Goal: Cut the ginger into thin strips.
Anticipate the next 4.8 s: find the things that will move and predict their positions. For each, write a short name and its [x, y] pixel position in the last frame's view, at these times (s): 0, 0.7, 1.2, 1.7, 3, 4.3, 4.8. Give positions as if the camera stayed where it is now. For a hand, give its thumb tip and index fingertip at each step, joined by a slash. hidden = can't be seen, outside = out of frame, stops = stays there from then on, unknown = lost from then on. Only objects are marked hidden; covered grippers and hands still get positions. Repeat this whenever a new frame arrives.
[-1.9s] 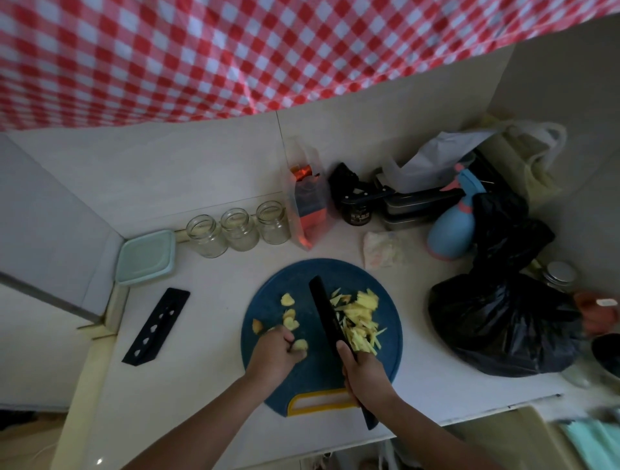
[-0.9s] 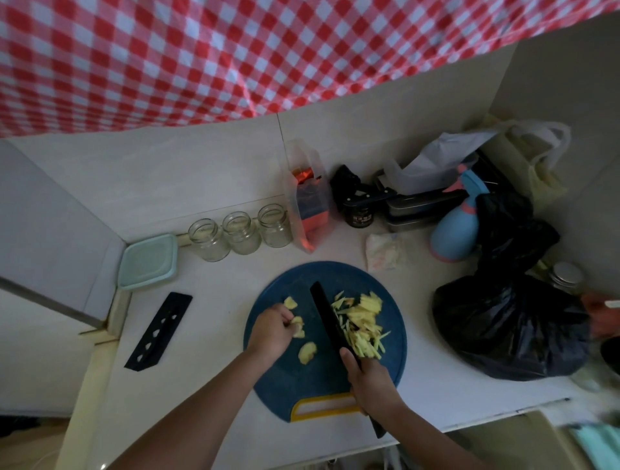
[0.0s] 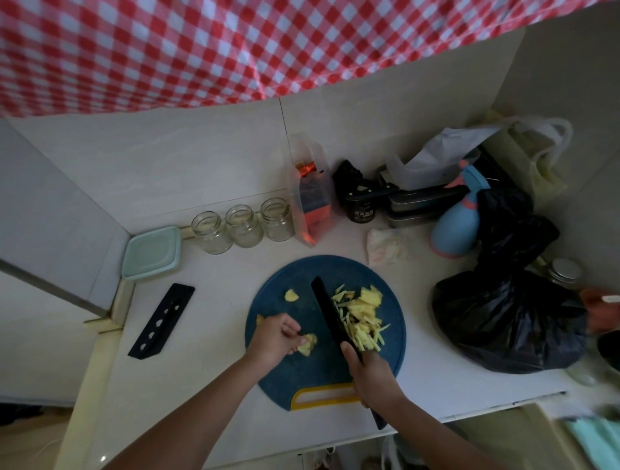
black kitchen knife: [341, 340] [343, 343] [342, 347] [337, 345] [337, 351] [336, 355] [339, 349]
stack of ginger slices: [307, 345] [308, 345] [320, 332] stops
left hand: [306, 339]/[300, 333] [314, 336]/[309, 324] [321, 335]/[319, 321] [325, 334]/[319, 328] [320, 339]/[318, 337] [320, 338]/[317, 337] [321, 343]/[322, 339]
right hand: [343, 342]/[350, 371] [344, 347]/[352, 378] [343, 352]/[356, 382] [338, 351]/[347, 375] [335, 354]/[343, 385] [339, 363]/[346, 390] [339, 350]/[343, 388]

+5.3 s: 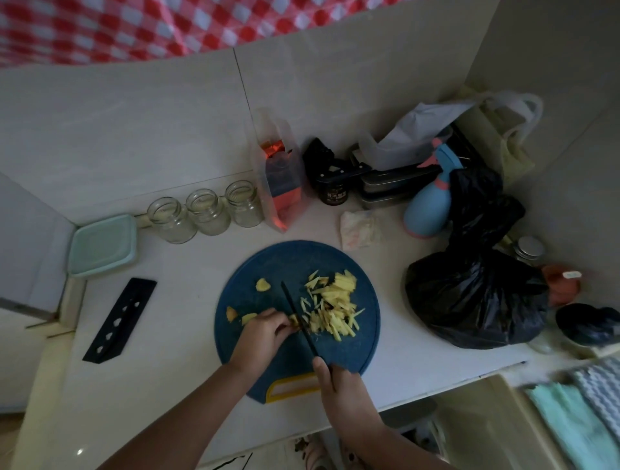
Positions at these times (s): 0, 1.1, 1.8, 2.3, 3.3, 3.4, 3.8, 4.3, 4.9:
black kitchen knife: [314, 350] [306, 332] [305, 351] [299, 349] [310, 354] [309, 355] [309, 355] [309, 355] [307, 360]
right hand: [314, 353]/[319, 388] [302, 332]/[307, 369] [305, 357]/[311, 384] [312, 353]/[310, 357] [312, 358]/[321, 397] [311, 360]/[319, 398] [311, 359]/[320, 399] [311, 360]/[320, 401] [310, 364]/[320, 405]

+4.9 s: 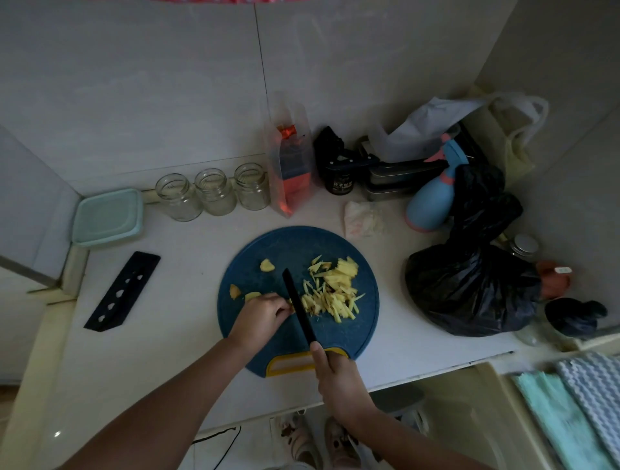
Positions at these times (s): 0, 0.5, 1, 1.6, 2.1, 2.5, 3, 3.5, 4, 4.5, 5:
black kitchen knife: [310, 336] [308, 335] [306, 332] [308, 321] [313, 328] [311, 339] [310, 339] [309, 340] [299, 336] [324, 322] [315, 329]
stack of ginger slices: [292, 307] [291, 307] [291, 306] [291, 306] [292, 306] [289, 307] [289, 307] [289, 308] [299, 310] [310, 312] hidden
left hand: [286, 315]/[287, 314] [284, 326]/[284, 323] [284, 324]/[284, 321] [289, 313]/[289, 315] [291, 310]/[290, 307] [288, 311]/[284, 312] [286, 313]/[281, 315] [284, 320]/[282, 321] [283, 313]/[277, 319] [309, 312]/[310, 312] [250, 267]/[250, 263]
right hand: [312, 340]/[321, 378] [309, 339]/[317, 379] [306, 337]/[316, 374] [309, 320]/[311, 359] [316, 332]/[323, 371] [312, 342]/[324, 380] [311, 342]/[324, 380] [308, 344]/[318, 382] [301, 338]/[302, 366] [327, 325]/[328, 364] [317, 330]/[323, 368]

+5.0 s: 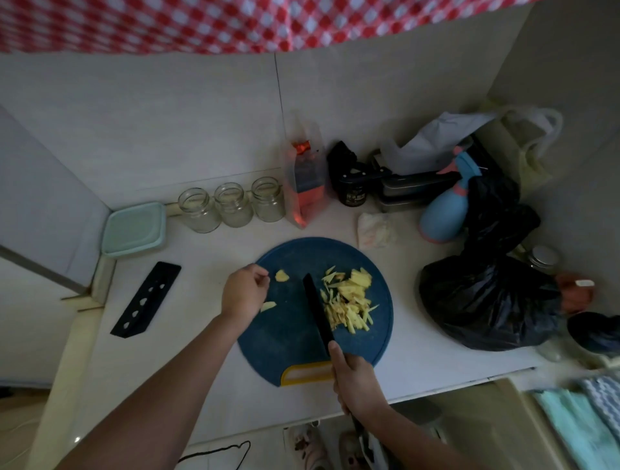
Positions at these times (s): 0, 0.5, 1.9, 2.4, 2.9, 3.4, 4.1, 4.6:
black kitchen knife: [328, 339] [333, 326] [330, 335] [329, 333] [321, 330] [328, 334] [327, 331] [322, 333]
rounded ginger slice: [282, 276] [283, 277] hidden hidden hidden hidden hidden [319, 310]
left hand: [266, 277]/[265, 274] [289, 284]/[286, 270] [305, 306]/[301, 312] stops
right hand: [331, 340]/[336, 379] [335, 324]/[336, 363] [333, 338]/[338, 369] [329, 335]/[340, 370] [321, 331]/[329, 365] [331, 335]/[342, 368] [330, 329]/[340, 363] [324, 332]/[332, 365]

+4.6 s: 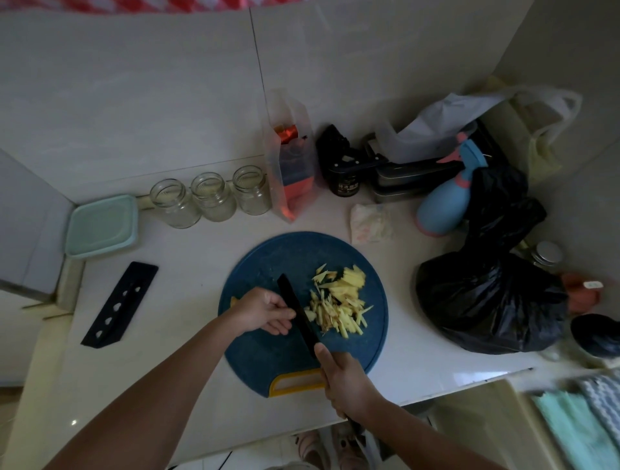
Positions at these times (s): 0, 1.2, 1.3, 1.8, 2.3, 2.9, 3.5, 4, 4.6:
black kitchen knife: [313, 341] [343, 310] [344, 310] [339, 314] [334, 323] [325, 342] [321, 348] [313, 351] [310, 354]
rounded ginger slice: [309, 314] [309, 311] [309, 312] [291, 315] [285, 324] stops
left hand: [295, 314]/[291, 318] [316, 320]/[309, 306] [315, 320]/[307, 309] [291, 310]/[289, 306] [293, 312]/[290, 309] [283, 308]/[274, 316] [290, 318]/[289, 316] [284, 320]/[286, 320] [286, 334]/[287, 325]
right hand: [315, 341]/[324, 376] [345, 311]/[354, 345] [345, 313]/[354, 347] [341, 316]/[349, 352] [335, 322]/[345, 359] [324, 341]/[333, 379] [322, 347]/[329, 384] [313, 352]/[327, 394] [312, 358]/[322, 397]

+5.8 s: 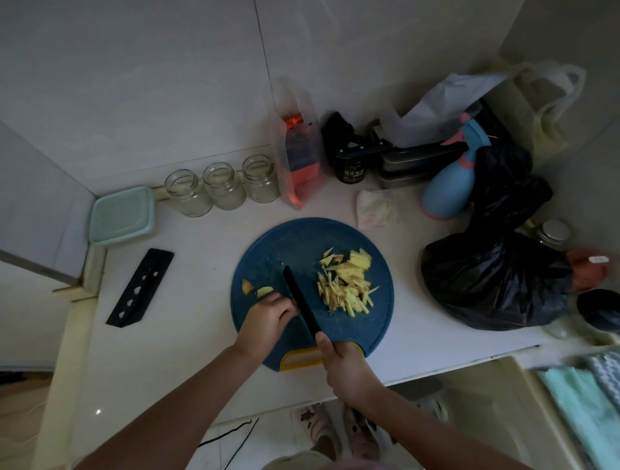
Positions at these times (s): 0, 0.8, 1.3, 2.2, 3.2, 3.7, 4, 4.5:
black kitchen knife: [317, 329] [316, 325] [316, 328] [313, 328] [307, 318] [333, 321] [321, 327] [315, 331]
left hand: [293, 316]/[291, 317] [294, 318]/[296, 312] [294, 317]/[296, 312] [294, 317]/[295, 315] [293, 318]/[296, 313] [295, 315]/[295, 299] [293, 317]/[294, 311] [292, 316]/[292, 314]
right hand: [316, 330]/[326, 367] [319, 323]/[324, 356] [320, 324]/[329, 358] [315, 325]/[320, 359] [308, 315]/[308, 348] [336, 318]/[340, 352] [323, 326]/[333, 362] [319, 331]/[328, 365]

